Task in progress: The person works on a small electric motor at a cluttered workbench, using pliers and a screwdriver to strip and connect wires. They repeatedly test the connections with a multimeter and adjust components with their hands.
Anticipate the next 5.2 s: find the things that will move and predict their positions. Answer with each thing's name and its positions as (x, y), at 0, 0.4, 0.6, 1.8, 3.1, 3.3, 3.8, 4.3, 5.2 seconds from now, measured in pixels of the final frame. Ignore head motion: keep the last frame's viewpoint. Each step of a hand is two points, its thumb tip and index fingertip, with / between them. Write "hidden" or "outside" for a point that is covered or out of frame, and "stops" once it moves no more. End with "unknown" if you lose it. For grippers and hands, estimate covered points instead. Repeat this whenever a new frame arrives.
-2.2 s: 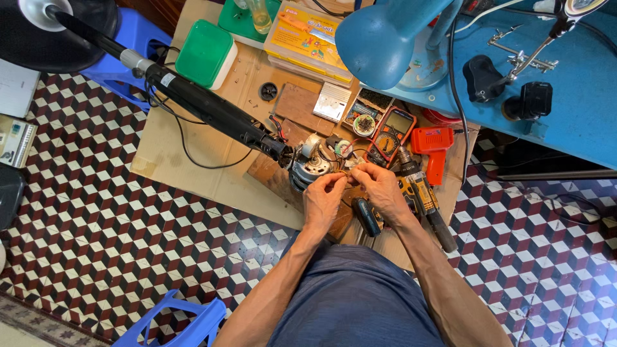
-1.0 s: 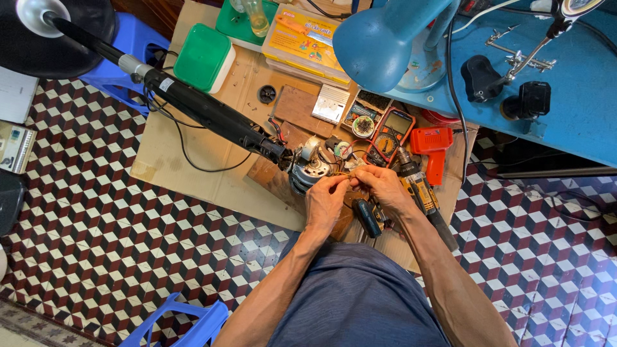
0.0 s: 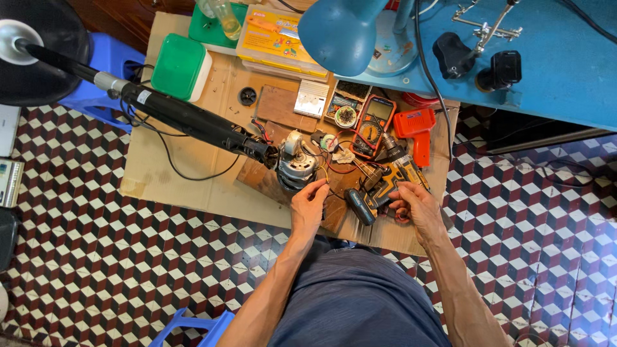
small black capacitor with wire leads: hidden (332, 212) (339, 212) (339, 207) (320, 209) (319, 208) (318, 206) (321, 207) hidden
right hand: (403, 187)/(397, 184) (411, 191)/(403, 189) (409, 192)/(402, 189) (353, 203)/(347, 195) (410, 183)/(404, 177) (408, 174)/(404, 165) (398, 224)/(396, 220) (412, 224)/(424, 209) (410, 196)/(421, 188)

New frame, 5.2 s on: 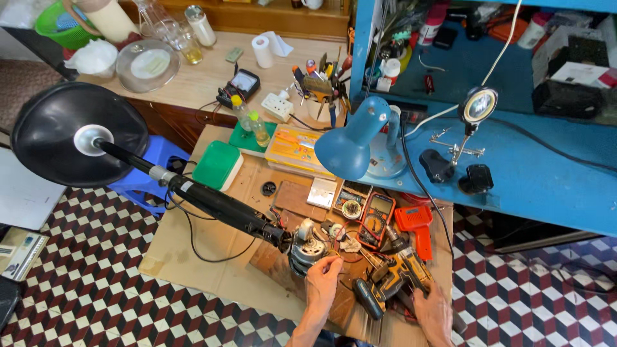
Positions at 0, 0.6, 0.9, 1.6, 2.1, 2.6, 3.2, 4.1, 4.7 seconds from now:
yellow-handled wire stripper pliers: (317, 86) (317, 86) (317, 86) (317, 86) (317, 86) (337, 88) (289, 34) (364, 303) (371, 282)
left hand: (339, 261)/(340, 260) (337, 260)/(338, 259) (345, 277)/(336, 265) (286, 142)/(288, 133) (286, 142)/(288, 135) (278, 143)/(282, 140) (250, 114)/(252, 107) (334, 286)/(341, 289) (346, 262)/(342, 253)
right hand: (417, 288)/(427, 280) (434, 298)/(439, 282) (433, 292)/(442, 272) (303, 167)/(313, 157) (342, 73)/(347, 73) (351, 85)/(352, 82) (308, 21)/(311, 24) (359, 288)/(351, 279) (361, 285)/(355, 280)

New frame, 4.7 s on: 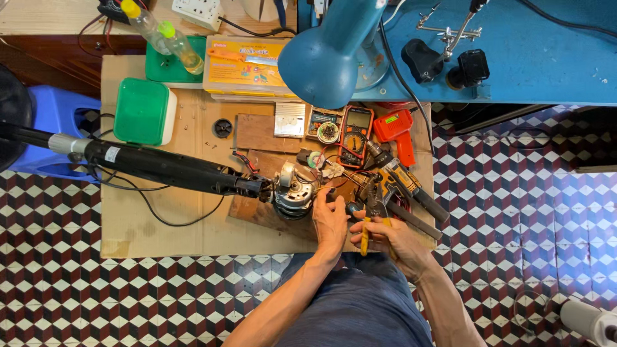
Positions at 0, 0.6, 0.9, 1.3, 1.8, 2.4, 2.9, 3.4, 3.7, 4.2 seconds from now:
yellow-handled wire stripper pliers: (373, 214) (356, 207) (350, 210) (350, 212) (349, 208) (348, 205) (354, 208) (360, 192) (365, 186) (365, 219)
left hand: (340, 197)/(332, 188) (333, 201)/(332, 196) (333, 206)/(335, 203) (335, 207)/(332, 201) (338, 205)/(337, 199) (340, 205)/(338, 196) (338, 206)/(338, 195) (339, 209)/(340, 201) (340, 210)/(342, 203) (337, 210)/(336, 205)
right hand: (367, 223)/(356, 216) (359, 219)/(357, 195) (350, 224)/(356, 194) (350, 224)/(355, 195) (350, 221)/(355, 200) (345, 217)/(353, 205) (348, 211)/(355, 211) (353, 202)/(347, 201) (356, 198)/(351, 195) (366, 230)/(368, 207)

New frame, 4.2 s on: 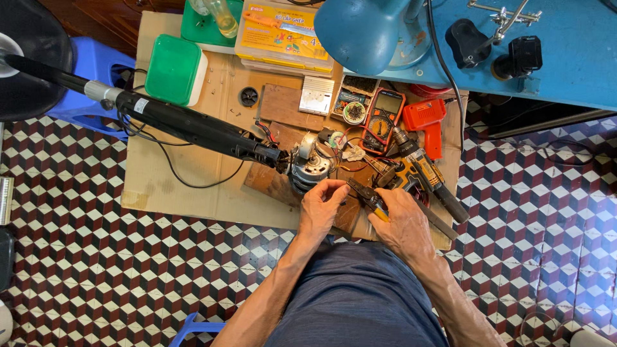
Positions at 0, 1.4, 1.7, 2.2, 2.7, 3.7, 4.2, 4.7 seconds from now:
yellow-handled wire stripper pliers: (373, 202) (372, 201) (373, 202) (373, 202) (374, 203) (465, 168) (380, 169) (374, 155)
small black capacitor with wire leads: hidden hidden hidden hidden hidden (350, 230) (347, 211) (337, 207)
left hand: (346, 188)/(346, 185) (345, 189)/(344, 183) (344, 189)/(344, 183) (346, 188)/(345, 185) (349, 190)/(347, 186) (349, 197)/(355, 200) (342, 179)/(349, 180) (344, 182)/(343, 181)
right hand: (372, 212)/(378, 190) (369, 213)/(376, 189) (371, 213)/(375, 191) (371, 210)/(376, 194) (370, 212)/(374, 199) (453, 176)/(451, 189) (360, 181)/(361, 171) (357, 168)/(357, 161)

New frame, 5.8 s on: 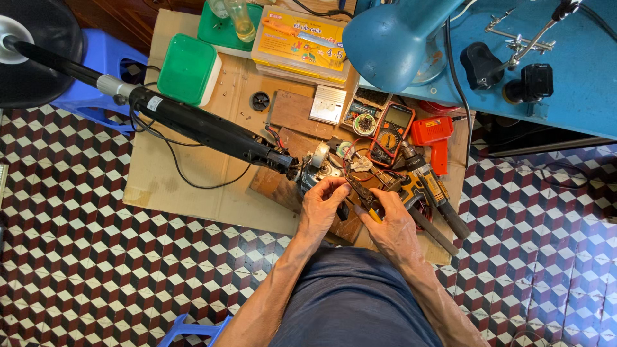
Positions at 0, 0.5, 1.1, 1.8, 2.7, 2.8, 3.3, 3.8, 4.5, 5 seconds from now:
yellow-handled wire stripper pliers: (367, 200) (367, 201) (370, 201) (372, 200) (372, 203) (373, 202) (370, 203) (391, 196) (389, 203) (375, 192)
small black capacitor with wire leads: (342, 211) (342, 212) (342, 213) (342, 214) (342, 216) (342, 216) (342, 219) (337, 225) hidden hidden
left hand: (347, 188)/(349, 184) (346, 186)/(349, 184) (349, 187)/(350, 183) (350, 187)/(351, 184) (351, 188)/(352, 186) (350, 187)/(352, 187) (350, 188)/(352, 190) (347, 196)/(351, 195) (349, 184)/(348, 172) (352, 171)/(347, 170)
right hand: (359, 210)/(371, 189) (359, 211)/(370, 191) (363, 208)/(374, 193) (365, 209)/(375, 195) (365, 210)/(376, 198) (366, 210)/(375, 198) (370, 207)/(371, 196) (386, 200)/(388, 202) (385, 210)/(381, 210) (370, 200)/(381, 194)

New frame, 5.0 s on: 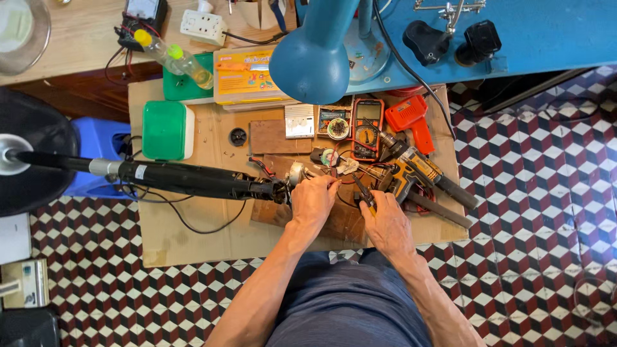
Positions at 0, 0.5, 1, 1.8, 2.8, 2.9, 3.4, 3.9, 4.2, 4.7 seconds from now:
yellow-handled wire stripper pliers: (365, 195) (346, 202) (350, 207) (344, 202) (345, 202) (345, 202) (346, 203) (348, 207) (348, 208) (347, 203)
right hand: (363, 204)/(373, 194) (340, 205)/(351, 202) (343, 212)/(350, 214) (336, 207)/(353, 198) (336, 208)/(353, 199) (336, 208)/(353, 199) (337, 208)/(353, 201) (336, 208)/(350, 203) (337, 208)/(346, 207) (345, 209)/(352, 204)

